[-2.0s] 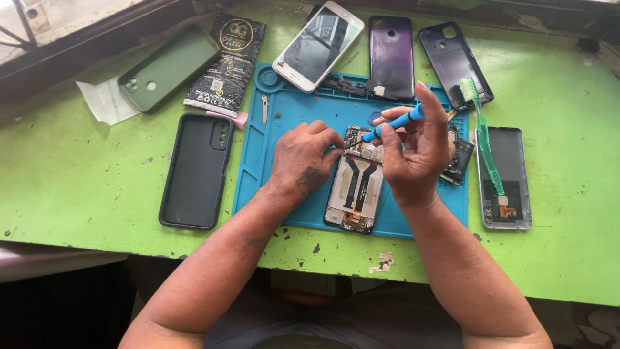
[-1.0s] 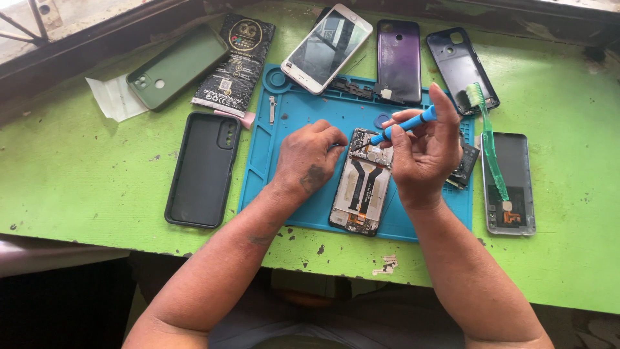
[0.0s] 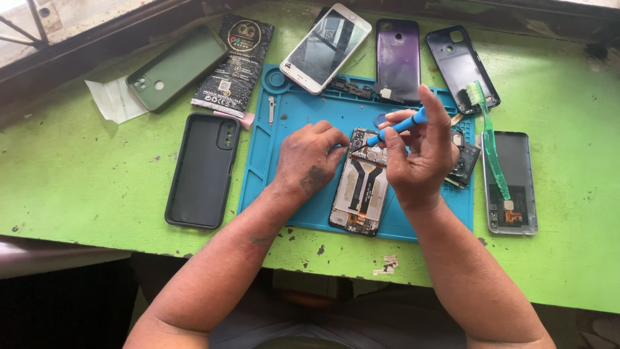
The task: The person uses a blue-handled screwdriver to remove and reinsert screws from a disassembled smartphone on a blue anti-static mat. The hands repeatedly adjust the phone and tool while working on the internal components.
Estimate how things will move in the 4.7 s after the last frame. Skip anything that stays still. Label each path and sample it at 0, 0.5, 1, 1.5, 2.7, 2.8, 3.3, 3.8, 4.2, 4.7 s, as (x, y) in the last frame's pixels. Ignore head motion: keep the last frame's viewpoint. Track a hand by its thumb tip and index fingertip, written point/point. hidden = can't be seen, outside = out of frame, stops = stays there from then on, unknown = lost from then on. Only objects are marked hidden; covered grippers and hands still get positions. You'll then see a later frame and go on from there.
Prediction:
blue-handled screwdriver: (395, 129) (383, 133) (382, 124) (379, 127) (402, 120) (403, 118) (429, 111) (444, 117) (449, 117) (426, 116)
left hand: (345, 149)/(343, 147) (353, 155)/(358, 146) (359, 148)/(358, 147) (361, 151)/(357, 147) (345, 138)/(355, 131) (344, 142)/(353, 134) (363, 156)/(364, 135) (383, 185)/(386, 151) (379, 170)/(374, 141) (362, 142)/(356, 143)
right hand: (391, 128)/(427, 88) (377, 130)/(395, 99) (376, 126)/(392, 80) (375, 126)/(385, 88) (400, 111)/(424, 76) (401, 109)/(426, 73) (443, 94)/(479, 59) (456, 100)/(484, 69) (472, 98)/(505, 66) (443, 99)/(474, 73)

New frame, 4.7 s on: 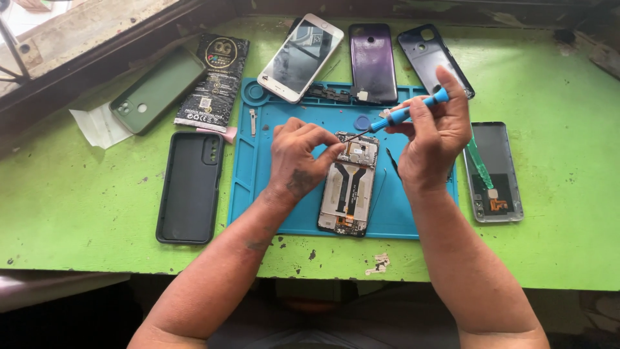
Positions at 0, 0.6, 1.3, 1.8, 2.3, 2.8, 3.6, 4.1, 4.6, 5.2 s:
blue-handled screwdriver: (399, 115) (429, 113) (418, 116) (416, 117) (417, 117) (408, 119) (400, 120) (396, 119) (405, 117) (398, 121)
left hand: (342, 146)/(336, 148) (349, 153)/(346, 136) (366, 174)/(366, 153) stops
right hand: (414, 98)/(440, 71) (445, 91)/(466, 64) (432, 98)/(444, 71) (429, 100)/(442, 72) (431, 99)/(446, 71) (414, 101)/(428, 78) (406, 105)/(416, 78) (396, 106)/(403, 82) (406, 103)/(412, 79) (392, 106)/(400, 85)

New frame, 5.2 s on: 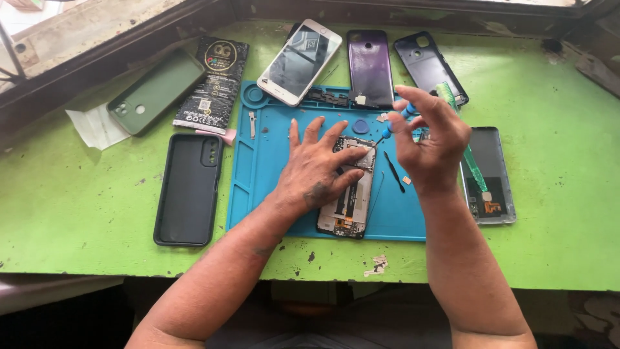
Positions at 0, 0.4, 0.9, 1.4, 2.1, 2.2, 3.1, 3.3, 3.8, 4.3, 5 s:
blue-handled screwdriver: (396, 124) (401, 121) (406, 119) (402, 122) (401, 120) (404, 118) (402, 115) (407, 115) (404, 118) (428, 116) (414, 118)
left hand: (360, 174)/(365, 153) (362, 174)/(363, 152) (344, 159)/(347, 149) (345, 161)/(350, 143) (361, 171)/(364, 152) stops
right hand: (391, 110)/(399, 89) (404, 107)/(414, 79) (413, 107)/(417, 74) (405, 106)/(414, 83) (400, 112)/(409, 85) (406, 114)/(431, 69) (400, 111)/(414, 71) (408, 110)/(435, 66) (402, 110)/(415, 83) (438, 103)/(460, 68) (419, 108)/(435, 74)

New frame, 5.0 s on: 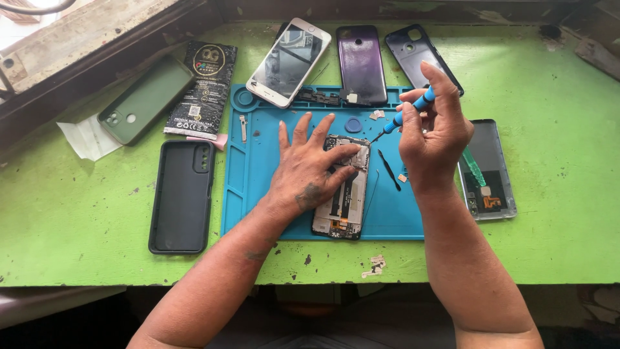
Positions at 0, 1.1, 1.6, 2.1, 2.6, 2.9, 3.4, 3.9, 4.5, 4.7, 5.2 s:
blue-handled screwdriver: (405, 115) (408, 118) (402, 120) (400, 121) (399, 121) (399, 120) (400, 120) (398, 121) (393, 121) (395, 121) (403, 118)
left hand: (354, 169)/(358, 151) (348, 160)/(341, 148) (345, 156)/(341, 154) (343, 154)/(341, 154) (343, 153)/(339, 153) (343, 152)/(339, 153) (342, 151)/(339, 152) (342, 151)/(339, 152) (339, 150)/(335, 152) (339, 150)/(336, 150) (343, 153)/(336, 146)
right hand: (409, 104)/(424, 69) (426, 97)/(456, 65) (416, 103)/(443, 68) (418, 103)/(443, 67) (415, 104)/(444, 67) (414, 105)/(444, 68) (415, 105)/(445, 67) (413, 104)/(443, 68) (404, 106)/(432, 75) (407, 107)/(435, 75) (422, 101)/(450, 70)

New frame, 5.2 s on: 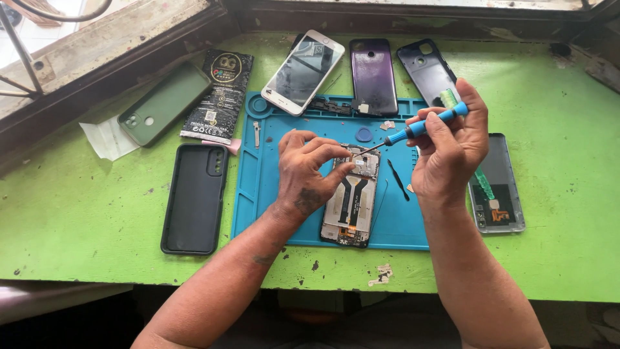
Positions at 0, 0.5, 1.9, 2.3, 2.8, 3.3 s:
blue-handled screwdriver: (414, 130) (413, 130) (376, 146) (374, 145) (371, 147) (368, 145)
left hand: (353, 162)/(347, 156) (379, 207)/(369, 200) (391, 269)/(400, 225) (391, 269)/(400, 225) (390, 266)/(398, 225) (389, 268)/(403, 219)
right hand: (432, 114)/(462, 86) (433, 115)/(468, 84) (380, 136)/(403, 102) (380, 135)/(402, 102) (373, 137)/(395, 105) (371, 136)/(393, 107)

